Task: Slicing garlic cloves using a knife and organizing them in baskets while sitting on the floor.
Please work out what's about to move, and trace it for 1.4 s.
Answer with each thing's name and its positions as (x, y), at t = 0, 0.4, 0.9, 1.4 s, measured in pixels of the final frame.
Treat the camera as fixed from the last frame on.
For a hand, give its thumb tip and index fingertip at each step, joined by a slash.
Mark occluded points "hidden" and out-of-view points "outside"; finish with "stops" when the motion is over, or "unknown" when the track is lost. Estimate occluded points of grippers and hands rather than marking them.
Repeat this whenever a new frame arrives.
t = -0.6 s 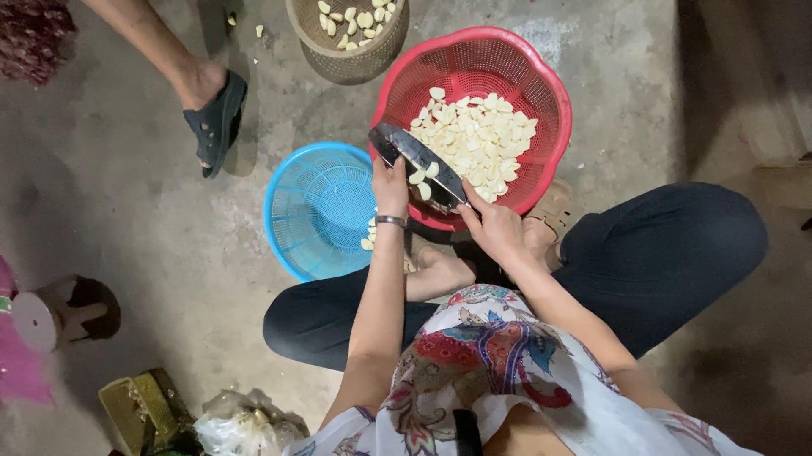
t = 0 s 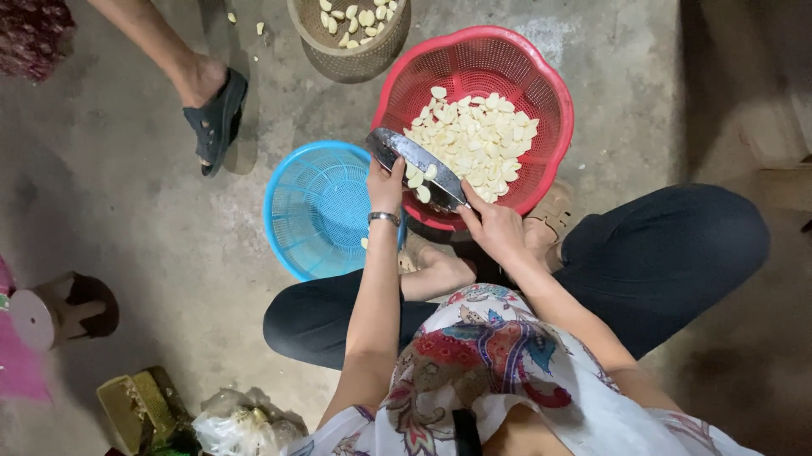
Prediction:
wide dark-bladed slicing knife: (421, 171) (430, 159) (460, 144) (444, 164)
left hand: (401, 157)/(382, 149) (404, 169)/(386, 158) (374, 199)/(353, 190) (382, 194)/(377, 192)
right hand: (462, 211)/(462, 184) (466, 204)/(467, 174) (480, 198)/(494, 168) (477, 218)/(482, 189)

